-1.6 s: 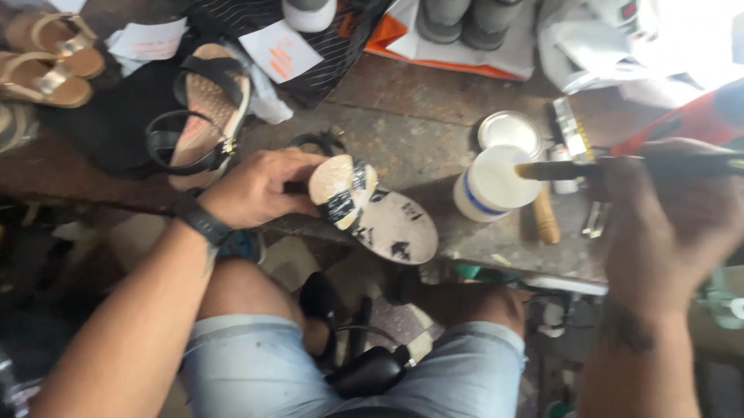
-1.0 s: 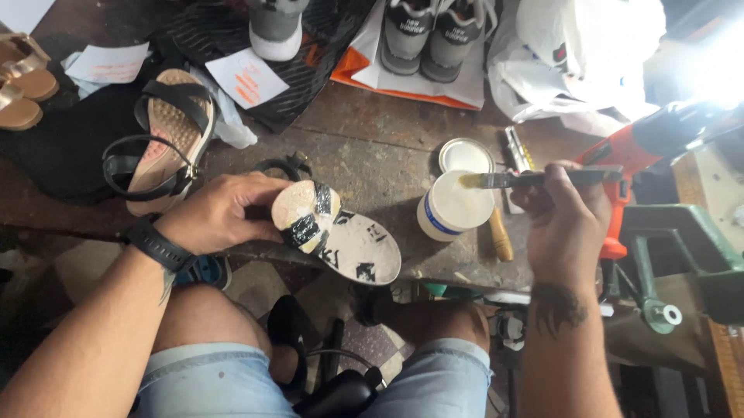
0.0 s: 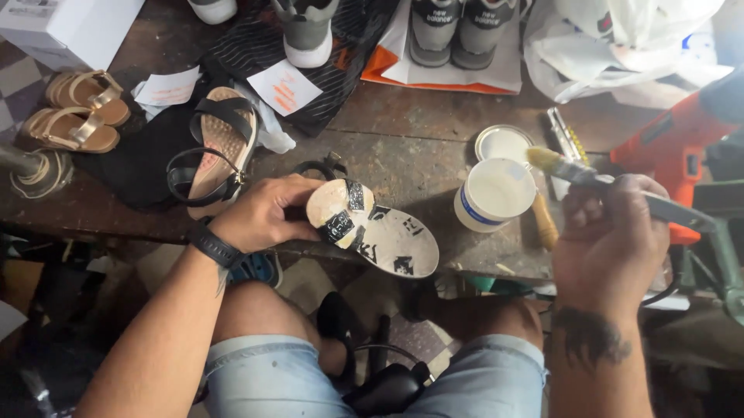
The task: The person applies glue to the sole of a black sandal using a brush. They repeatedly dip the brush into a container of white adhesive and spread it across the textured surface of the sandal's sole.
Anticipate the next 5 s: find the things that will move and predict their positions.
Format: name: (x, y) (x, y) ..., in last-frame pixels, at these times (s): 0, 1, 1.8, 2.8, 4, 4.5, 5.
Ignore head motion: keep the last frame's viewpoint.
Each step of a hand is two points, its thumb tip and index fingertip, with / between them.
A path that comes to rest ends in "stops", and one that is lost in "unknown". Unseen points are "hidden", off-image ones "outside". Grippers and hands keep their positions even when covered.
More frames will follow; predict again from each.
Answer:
black sandal with peeled sole: (365, 225) (355, 223) (355, 225) (360, 221) (350, 220) (354, 222) (356, 223)
black-handled glue brush: (616, 190) (435, 223) (424, 234) (392, 259) (391, 216) (402, 199) (403, 220)
left hand: (324, 237)/(338, 189) (306, 242)/(328, 203) (307, 240)/(329, 203) (311, 241)/(333, 201) (316, 244)/(333, 192) (318, 243)/(332, 208) (320, 241)/(336, 185)
right hand: (614, 182)/(613, 185) (434, 220)/(433, 215) (419, 229)/(418, 222) (386, 274)/(382, 259) (383, 218)/(384, 207) (392, 194)/(393, 188) (387, 231)/(404, 211)

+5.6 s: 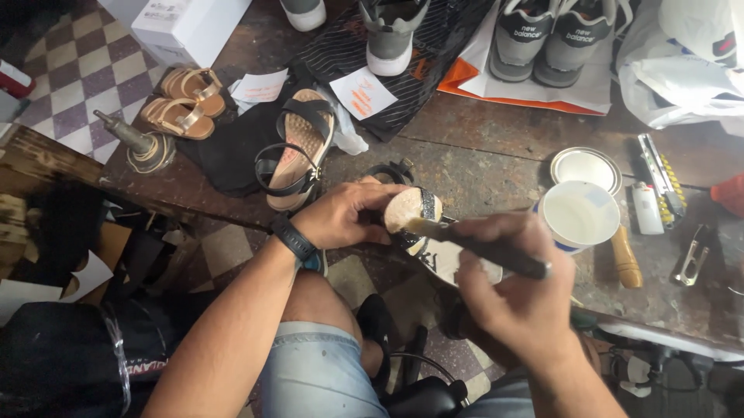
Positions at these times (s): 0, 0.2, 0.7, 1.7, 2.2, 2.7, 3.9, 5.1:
black sandal with peeled sole: (428, 229) (429, 229) (427, 228) (418, 218) (417, 221) (418, 225) (413, 263) (413, 262)
black-handled glue brush: (474, 244) (487, 244) (487, 268) (501, 261) (492, 233) (528, 232) (484, 293) (504, 287)
left hand: (388, 241)/(413, 189) (389, 240)/(412, 189) (390, 239)/(412, 189) (384, 231)/(398, 194) (383, 235)/(400, 196) (379, 242)/(399, 199) (379, 276)/(379, 279) (379, 274)/(383, 276)
right hand: (469, 251)/(478, 236) (476, 251)/(485, 237) (477, 277)/(493, 268) (493, 267)/(512, 255) (482, 244)/(492, 227) (515, 238)/(529, 221) (478, 309)/(480, 304) (495, 298)/(496, 301)

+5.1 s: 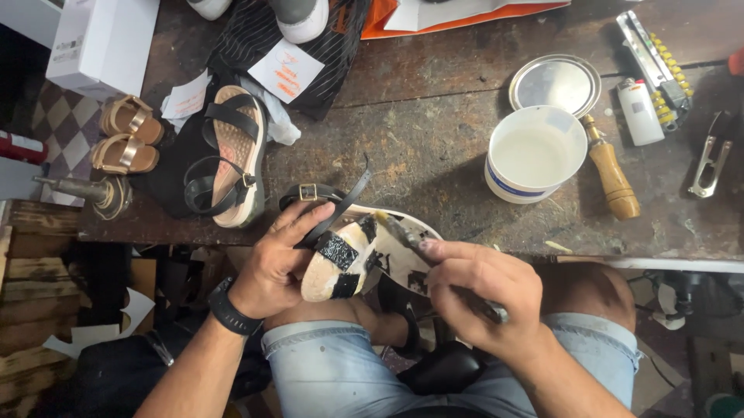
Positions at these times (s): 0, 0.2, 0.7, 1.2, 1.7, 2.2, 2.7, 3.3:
black-handled glue brush: (437, 265) (433, 276) (421, 286) (414, 283) (405, 284) (387, 313) (407, 312) (366, 347)
left hand: (328, 269)/(331, 272) (326, 271)/(327, 275) (329, 275)/(323, 278) (321, 274)/(320, 277) (317, 270)/(317, 274) (322, 268)/(323, 268) (326, 264)/(327, 264) (326, 259)/(325, 256)
right hand: (429, 281)/(429, 284) (429, 291)/(425, 301) (423, 294)/(423, 311) (414, 296)/(415, 308) (398, 293)/(406, 308) (385, 319)/(391, 335) (407, 319)/(414, 337) (366, 361)/(366, 363)

